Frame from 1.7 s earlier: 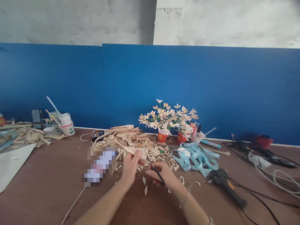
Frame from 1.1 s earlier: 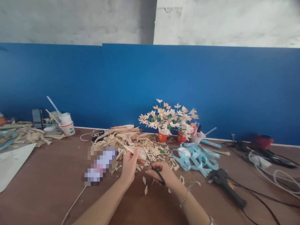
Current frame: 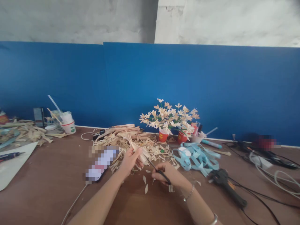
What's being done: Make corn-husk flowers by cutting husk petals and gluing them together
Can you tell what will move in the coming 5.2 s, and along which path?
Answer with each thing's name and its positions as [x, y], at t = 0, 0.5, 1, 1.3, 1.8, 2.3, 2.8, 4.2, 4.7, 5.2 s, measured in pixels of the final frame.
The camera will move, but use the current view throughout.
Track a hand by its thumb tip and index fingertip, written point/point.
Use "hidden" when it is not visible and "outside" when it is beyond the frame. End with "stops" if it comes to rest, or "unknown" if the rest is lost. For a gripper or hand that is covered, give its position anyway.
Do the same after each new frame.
black-handled scissors: [156, 169] [156, 172] [156, 172] [156, 174] [157, 175] [157, 175] [159, 175] [156, 175] [158, 170] [157, 173]
left hand: [142, 148]/[141, 151] [144, 151]/[143, 155] [145, 153]/[142, 158] [142, 149]/[140, 155] [143, 151]/[141, 156] [143, 151]/[141, 156] [140, 148]/[140, 153] [138, 148]/[140, 156] [140, 148]/[139, 154] [145, 153]/[142, 159]
right hand: [152, 175]/[154, 179] [154, 179]/[156, 181] [156, 181]/[157, 183] [156, 183]/[156, 183] [157, 183]/[156, 185] [157, 183]/[156, 185] [153, 178]/[154, 181] [147, 178]/[150, 177] [156, 178]/[156, 179] [155, 181]/[156, 182]

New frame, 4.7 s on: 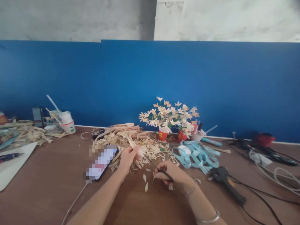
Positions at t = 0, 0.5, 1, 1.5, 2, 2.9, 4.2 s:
pale corn husk piece: [137, 149] [140, 153] [141, 154] [141, 154] [138, 148] stops
left hand: [140, 147]/[139, 152] [145, 152]/[142, 158] [146, 153]/[143, 159] [146, 154]/[144, 159] [143, 150]/[143, 150] [144, 150]/[143, 152] [144, 149]/[142, 154]
right hand: [156, 176]/[155, 177] [155, 179]/[156, 180] [157, 181]/[156, 181] [159, 182]/[157, 181] [159, 172]/[158, 171] [152, 172]/[155, 175] [153, 174]/[157, 178]

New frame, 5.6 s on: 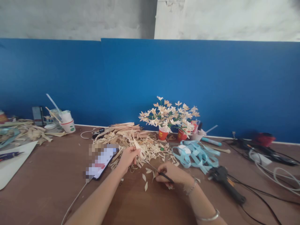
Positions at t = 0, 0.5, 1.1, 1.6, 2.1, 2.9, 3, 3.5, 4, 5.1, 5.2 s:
pale corn husk piece: [137, 147] [139, 148] [140, 148] [138, 147] [139, 147] [138, 147] [138, 147] [138, 148] [137, 146] [142, 152] [142, 152]
left hand: [141, 149]/[138, 155] [143, 150]/[139, 156] [143, 151]/[139, 156] [142, 149]/[139, 154] [142, 148]/[139, 153] [142, 148]/[139, 153] [141, 148]/[139, 154] [142, 149]/[140, 154] [140, 147]/[138, 152] [146, 155]/[141, 159] [146, 155]/[141, 159]
right hand: [157, 180]/[157, 182] [157, 180]/[157, 182] [157, 180]/[157, 182] [157, 178]/[156, 180] [155, 176]/[155, 177] [153, 175]/[154, 176] [152, 175]/[153, 176] [151, 175]/[153, 176] [156, 175]/[156, 177] [157, 180]/[156, 181] [157, 180]/[157, 181]

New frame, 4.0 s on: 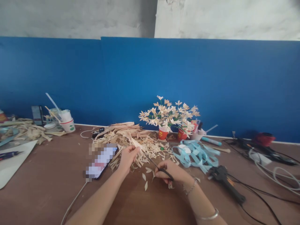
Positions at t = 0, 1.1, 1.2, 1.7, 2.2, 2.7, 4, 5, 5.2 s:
black-handled scissors: [158, 168] [158, 172] [158, 172] [158, 172] [161, 167] [145, 165] [156, 160] [163, 158] [165, 155]
pale corn husk piece: [137, 146] [142, 151] [142, 151] [142, 151] [139, 147] [139, 156] [134, 149] [150, 158] [149, 158]
left hand: [140, 147]/[138, 152] [146, 155]/[141, 159] [146, 155]/[141, 158] [146, 155]/[141, 158] [144, 150]/[138, 155] [148, 155]/[146, 158] [139, 150]/[138, 152] [154, 161]/[152, 164] [154, 162]/[154, 166]
right hand: [156, 175]/[156, 176] [157, 180]/[156, 181] [157, 180]/[157, 181] [158, 180]/[157, 181] [158, 174]/[157, 174] [150, 169]/[145, 161] [159, 164]/[155, 158] [154, 159]/[158, 153] [157, 156]/[159, 152]

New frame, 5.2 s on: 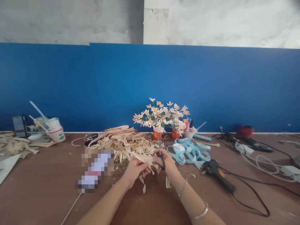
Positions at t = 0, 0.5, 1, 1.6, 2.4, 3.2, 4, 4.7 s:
black-handled scissors: [161, 155] [157, 156] [162, 156] [167, 151] [165, 152] [156, 158] [160, 155] [161, 155]
pale corn husk piece: [145, 159] [141, 160] [130, 153] stops
left hand: [151, 163]/[151, 167] [149, 159]/[147, 165] [136, 151]/[135, 159] stops
right hand: [153, 157]/[155, 153] [149, 162]/[152, 157] [154, 158]/[155, 156] [160, 154]/[160, 154] [158, 154]/[159, 153] [157, 164]/[151, 155] [159, 157]/[155, 152] [160, 159]/[156, 152]

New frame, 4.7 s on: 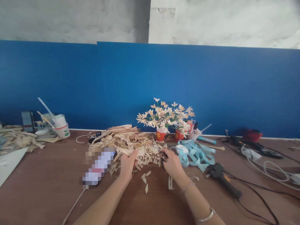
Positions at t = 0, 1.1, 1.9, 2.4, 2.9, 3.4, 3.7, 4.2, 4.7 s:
black-handled scissors: [164, 156] [148, 168] [157, 160] [160, 157] [153, 165] [151, 167] stops
pale corn husk piece: [132, 152] [135, 158] [142, 159] [144, 158] [135, 151] [136, 151] [136, 151] [135, 149] [134, 149]
left hand: [138, 149]/[137, 158] [139, 152]/[139, 158] [148, 154]/[146, 162] [148, 155]/[144, 162] [138, 148]/[134, 155] [138, 149]/[136, 155] stops
right hand: [163, 160]/[159, 152] [138, 169]/[143, 170] [148, 161]/[152, 156] [151, 160]/[154, 156] [147, 167]/[148, 170] [144, 170]/[148, 175] [144, 170]/[149, 176] [145, 171]/[150, 177] [147, 173]/[150, 178]

